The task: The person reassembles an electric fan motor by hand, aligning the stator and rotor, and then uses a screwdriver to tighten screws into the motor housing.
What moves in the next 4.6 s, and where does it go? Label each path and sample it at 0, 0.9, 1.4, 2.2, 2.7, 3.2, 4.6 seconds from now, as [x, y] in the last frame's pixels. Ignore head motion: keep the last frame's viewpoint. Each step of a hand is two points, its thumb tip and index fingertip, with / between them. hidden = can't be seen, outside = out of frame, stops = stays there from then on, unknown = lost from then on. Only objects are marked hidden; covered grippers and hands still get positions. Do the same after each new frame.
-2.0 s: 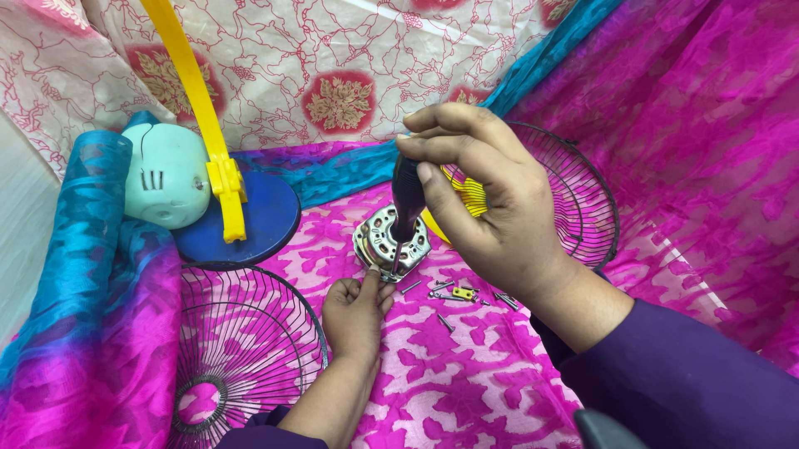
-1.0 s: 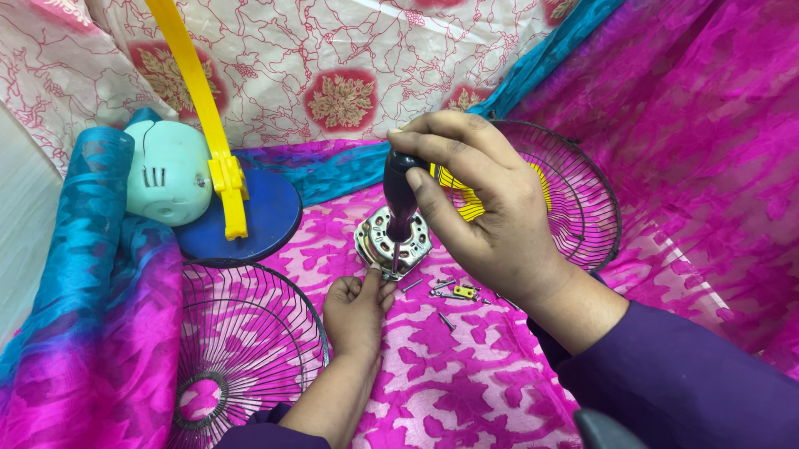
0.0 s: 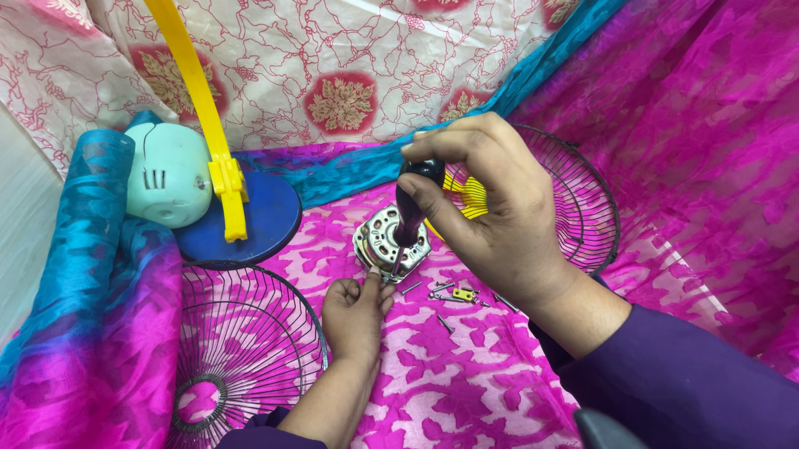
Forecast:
right hand: [410, 186]/[422, 156] [420, 176]/[419, 155] [401, 192]/[405, 152] [417, 178]/[414, 154] [425, 181]/[419, 157] [422, 179]/[405, 152] [412, 185]/[415, 160]

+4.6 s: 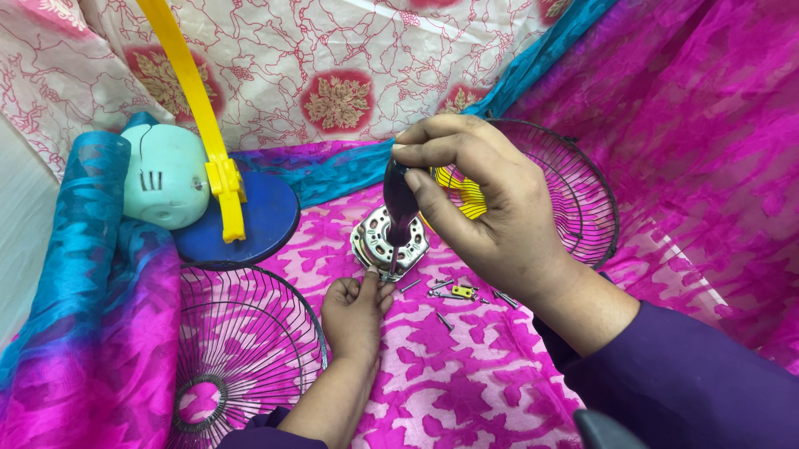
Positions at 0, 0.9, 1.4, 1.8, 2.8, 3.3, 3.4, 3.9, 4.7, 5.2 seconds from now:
right hand: [406, 183]/[409, 159] [394, 190]/[386, 142] [399, 177]/[405, 153] [410, 184]/[402, 163] [427, 191]/[403, 150] [410, 194]/[400, 166] [419, 186]/[399, 159] [411, 190]/[403, 168] [422, 186]/[411, 164] [404, 199]/[413, 167]

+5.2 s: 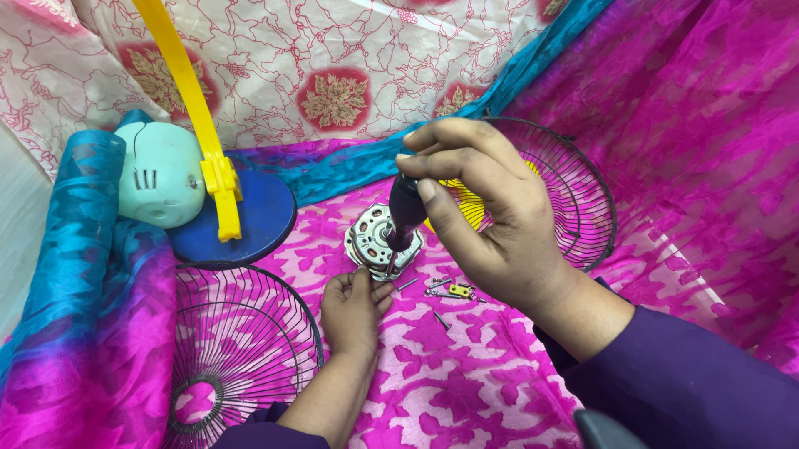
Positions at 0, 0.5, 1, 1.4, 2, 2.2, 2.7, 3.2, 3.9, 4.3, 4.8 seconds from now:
right hand: [400, 198]/[409, 166] [413, 189]/[409, 171] [410, 194]/[403, 164] [409, 189]/[407, 168] [396, 204]/[411, 174] [419, 195]/[408, 171] [405, 202]/[406, 167] [414, 197]/[407, 173] [399, 208]/[417, 175] [398, 203]/[413, 173] [411, 194]/[404, 169]

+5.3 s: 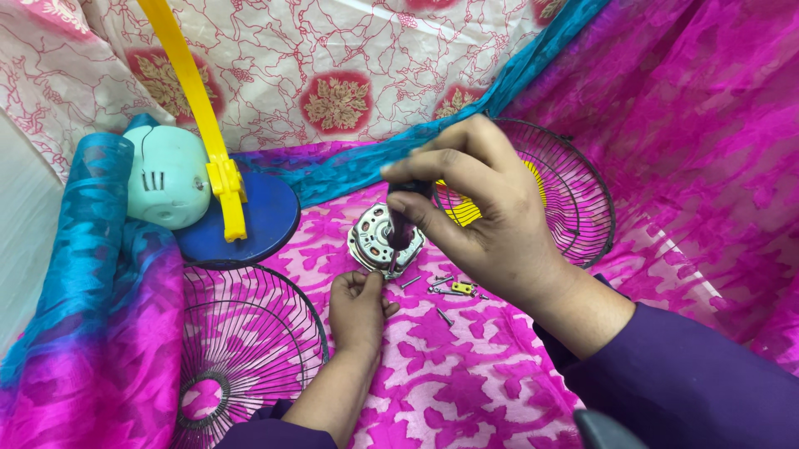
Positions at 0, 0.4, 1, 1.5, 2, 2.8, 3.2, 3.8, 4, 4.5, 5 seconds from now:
black-handled screwdriver: [403, 218] [368, 210] [256, 186] [238, 245] [316, 220] [348, 198] [346, 206] [447, 271] [467, 311] [460, 325] [456, 307]
round metal fan motor: [385, 239] [381, 240] [380, 241] [381, 244] [381, 242] [392, 240] [393, 239] [401, 236] stops
left hand: [378, 271]/[369, 276] [387, 277]/[371, 279] [394, 277]/[375, 277] [394, 281]/[370, 279] [394, 279]/[374, 278] [394, 279]/[372, 279] [391, 276]/[370, 274] [394, 276]/[390, 277] [391, 273]/[391, 277] [384, 271]/[389, 278] [394, 279]/[387, 276]
right hand: [393, 206]/[392, 172] [419, 193]/[394, 152] [351, 218]/[356, 176] [371, 222]/[370, 189] [380, 210]/[366, 173] [365, 217]/[361, 173] [383, 200]/[390, 160] [482, 264]/[493, 244] [498, 321]/[477, 283] [498, 348]/[477, 308] [479, 291]/[465, 272]

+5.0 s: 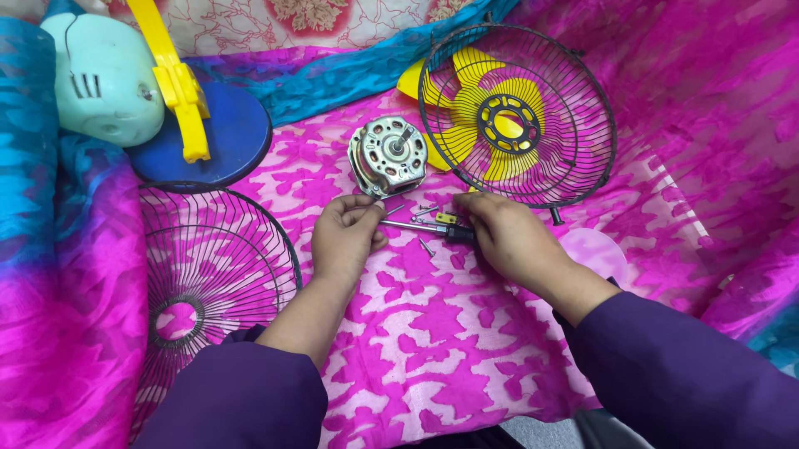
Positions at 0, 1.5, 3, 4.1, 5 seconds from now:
black-handled screwdriver: [454, 232] [421, 227] stops
left hand: [380, 205]/[372, 202] [365, 153]/[341, 162] [370, 185]/[382, 196] [374, 193]/[377, 198] [383, 200]/[384, 201]
right hand: [471, 218]/[457, 198] [431, 213]/[440, 208] [379, 190]/[393, 182] [418, 227]/[431, 218] [400, 211]/[398, 199]

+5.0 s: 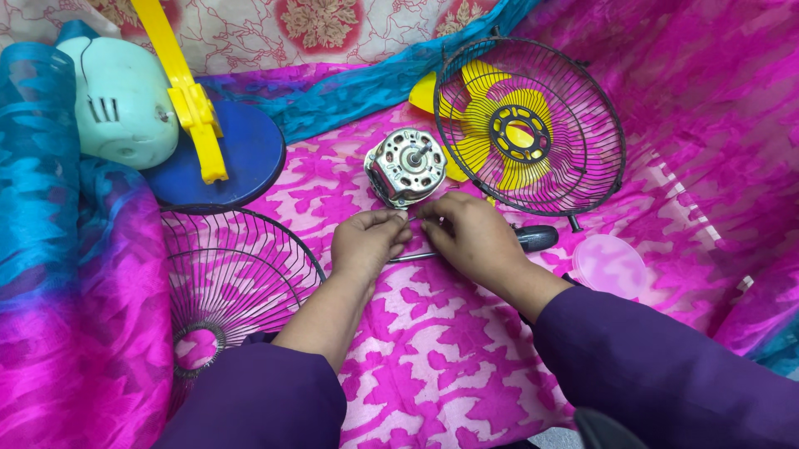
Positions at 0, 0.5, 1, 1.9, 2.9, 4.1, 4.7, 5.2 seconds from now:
black-handled screwdriver: [481, 246] [472, 247] [501, 211] [498, 188] [533, 180] [512, 187] [506, 177] [493, 161]
left hand: [403, 216]/[402, 217] [395, 222]/[391, 213] [396, 217]/[385, 214] [396, 221]/[391, 212] [390, 217]/[385, 210] stops
right hand: [425, 228]/[421, 216] [486, 266]/[459, 233] [500, 236]/[487, 196] [527, 212]/[507, 170] [540, 144]/[573, 108] [511, 159]/[550, 132] [514, 153]/[554, 127] [520, 152]/[526, 97]

